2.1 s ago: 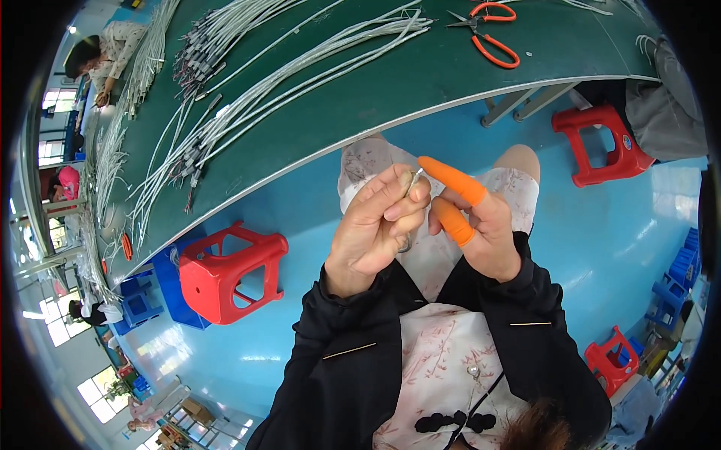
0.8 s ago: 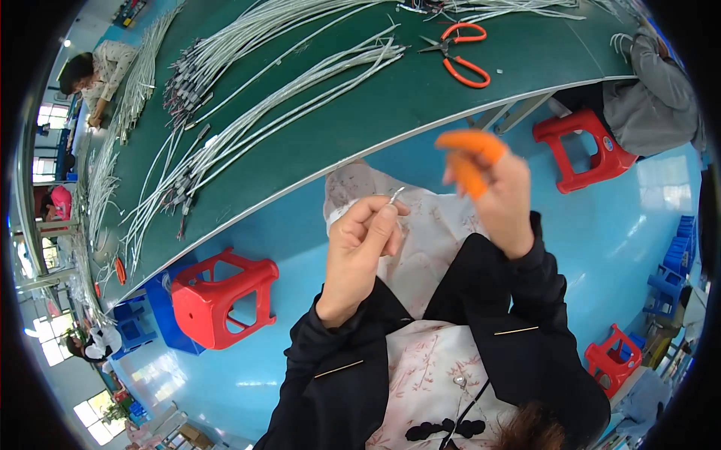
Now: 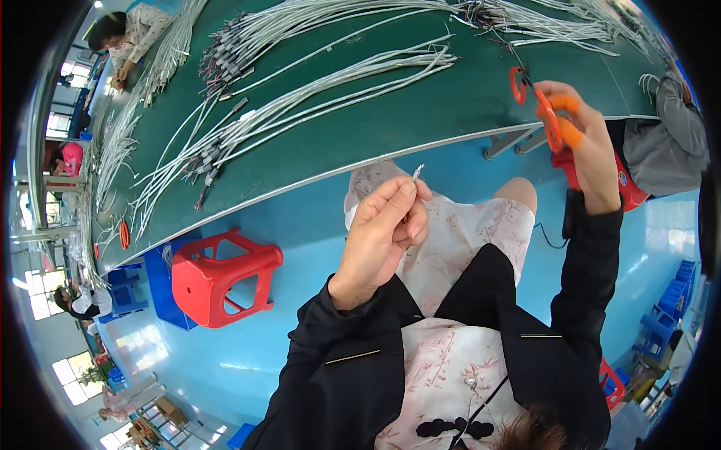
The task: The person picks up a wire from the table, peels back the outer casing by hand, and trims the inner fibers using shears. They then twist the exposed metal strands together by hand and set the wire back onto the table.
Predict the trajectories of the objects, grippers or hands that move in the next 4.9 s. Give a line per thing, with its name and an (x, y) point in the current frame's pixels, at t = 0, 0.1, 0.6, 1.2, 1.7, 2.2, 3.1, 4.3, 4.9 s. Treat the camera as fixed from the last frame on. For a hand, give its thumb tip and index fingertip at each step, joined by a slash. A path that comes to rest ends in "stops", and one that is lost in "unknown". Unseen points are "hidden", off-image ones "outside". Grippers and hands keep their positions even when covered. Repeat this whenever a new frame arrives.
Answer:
orange-handled shears: (533, 96) (542, 120) (512, 201) (474, 215) (473, 217) (472, 219) (472, 220) (505, 80) (502, 81)
white braided wire with connector: (416, 175) (418, 175) (425, 184) (437, 198) (436, 203) (437, 205) (436, 207) (434, 201) (447, 199)
left hand: (407, 182)/(428, 197) (408, 181)/(429, 199) (418, 192)/(435, 203) (438, 210)/(445, 205) (435, 212)/(439, 204) (434, 216)/(448, 216) (427, 215)/(441, 225) (419, 205)/(438, 224) (439, 203)/(449, 223)
right hand: (545, 116)/(535, 103) (556, 139)/(537, 120) (503, 214)/(508, 195) (455, 239)/(484, 204) (453, 238)/(480, 201) (453, 240)/(484, 201) (459, 236)/(484, 204) (510, 83)/(520, 62) (474, 197)/(467, 183)

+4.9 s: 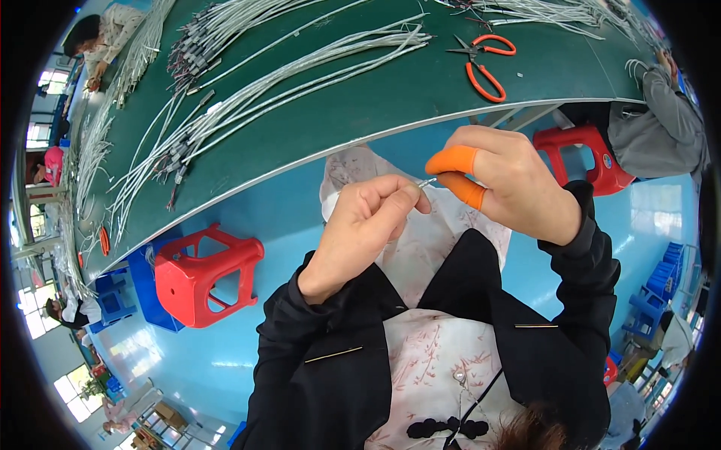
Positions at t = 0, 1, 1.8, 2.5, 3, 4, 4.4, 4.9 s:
white braided wire with connector: (421, 186) (423, 215) (415, 180) (410, 206) (398, 211) (399, 217) (398, 207) (366, 170)
left hand: (413, 190)/(425, 211) (422, 225)/(423, 223) (418, 197)/(424, 189) (412, 193)/(412, 180) (398, 191)/(397, 179) (401, 184)/(400, 185) (380, 182)/(379, 177) (294, 219)/(295, 215)
right hand: (451, 183)/(442, 169) (452, 216)/(446, 216) (497, 163)/(486, 167) (429, 202)/(420, 185) (429, 202)/(421, 193) (428, 204)/(420, 195) (447, 182)/(437, 173) (453, 118)/(441, 112)

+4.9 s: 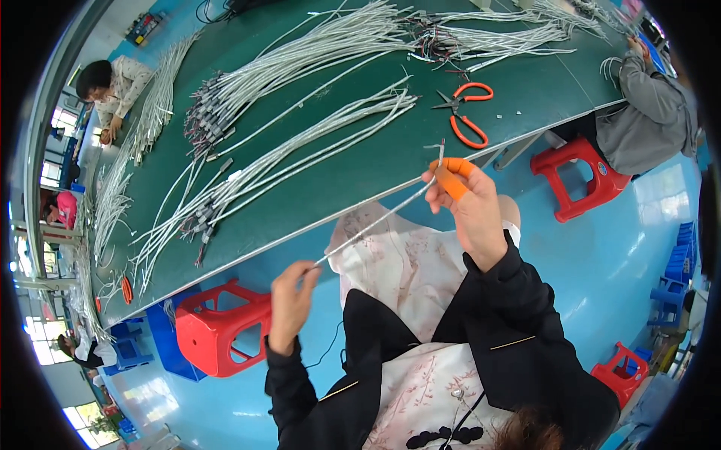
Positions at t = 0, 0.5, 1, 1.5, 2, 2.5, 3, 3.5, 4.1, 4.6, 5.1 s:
white braided wire with connector: (374, 224) (297, 175) stops
white braided wire with connector: hidden hidden hidden hidden hidden hidden (314, 9) (225, 93) (321, 297) (336, 284) (335, 285)
left hand: (313, 273)/(314, 269) (209, 229)/(207, 225) (217, 202)/(217, 198) (215, 202)/(213, 197) (267, 106)/(265, 99) (334, 55)/(332, 49) (307, 26)/(305, 23) (217, 110)/(220, 93) (400, 283)/(400, 276) (424, 260)/(423, 256) (432, 251)/(435, 250)
right hand: (443, 170)/(432, 166) (401, 117)/(391, 118) (409, 118)/(395, 115) (437, 136)/(431, 123) (431, 127)/(430, 116) (429, 129)/(431, 117) (428, 129)/(430, 116) (423, 150)/(415, 136) (437, 243)/(431, 235) (455, 235)/(449, 228) (459, 249)/(457, 250)

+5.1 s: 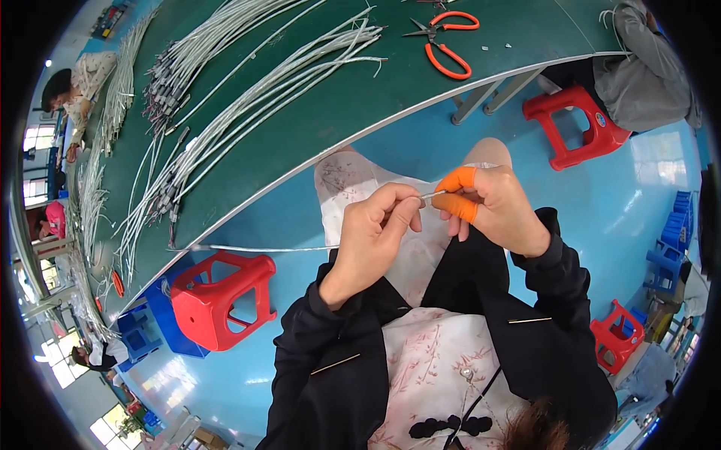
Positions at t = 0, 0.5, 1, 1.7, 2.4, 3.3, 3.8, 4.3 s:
orange-handled shears: (440, 39) (440, 39) (440, 39) (445, 30) (441, 177) (456, 217) (447, 216) (445, 218)
white braided wire with connector: (304, 249) (410, 184) (420, 201) (396, 183) (433, 182) (419, 186) (422, 195) (423, 200)
left hand: (412, 203)/(416, 202) (401, 198)/(407, 197) (408, 204)/(417, 200) (386, 191)/(401, 185) (424, 193)/(434, 183) (418, 195)/(418, 185) (421, 204)/(420, 189) (419, 207)/(419, 190)
right hand: (444, 200)/(442, 201) (445, 181)/(440, 172) (461, 171)/(454, 160) (481, 20)/(478, 13) (447, 199)/(440, 174) (448, 238)/(457, 206) (443, 240)/(456, 201) (442, 244)/(454, 207)

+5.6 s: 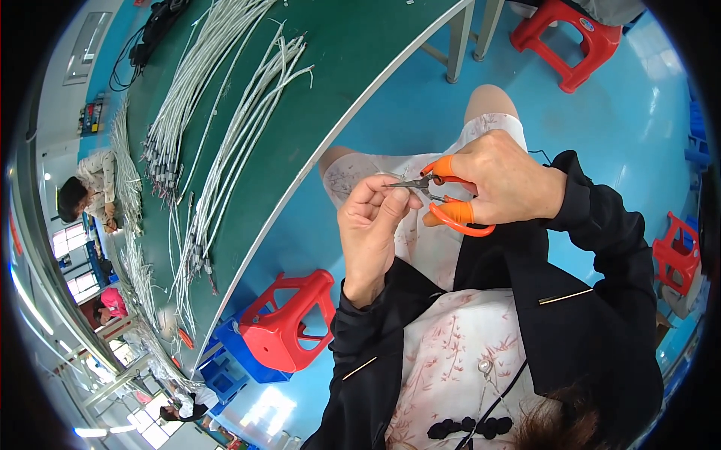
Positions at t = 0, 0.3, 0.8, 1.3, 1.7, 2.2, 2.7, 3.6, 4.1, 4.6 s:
left hand: (400, 192)/(399, 180) (398, 193)/(400, 184) (394, 193)/(402, 183) (397, 193)/(400, 185) (397, 195)/(398, 187) (395, 198)/(404, 192) (405, 196)/(401, 187) (398, 198)/(409, 193) (404, 197)/(413, 193) (401, 201)/(412, 201)

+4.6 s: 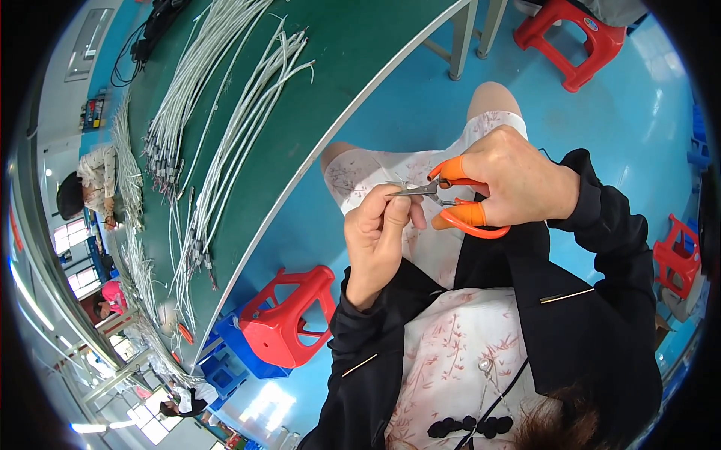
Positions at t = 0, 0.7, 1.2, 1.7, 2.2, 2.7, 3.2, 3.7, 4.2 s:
white braided wire with connector: (403, 192) (405, 182) (405, 196) (409, 206) (411, 183) (405, 185) (405, 183) (405, 188) (404, 191)
left hand: (401, 197)/(412, 198) (405, 188)/(406, 180) (398, 205)/(418, 211) (401, 213)/(416, 234) (410, 193)/(416, 195) (406, 191)/(406, 187) (404, 193)/(403, 183) (397, 194)/(410, 186) (394, 197)/(410, 186)

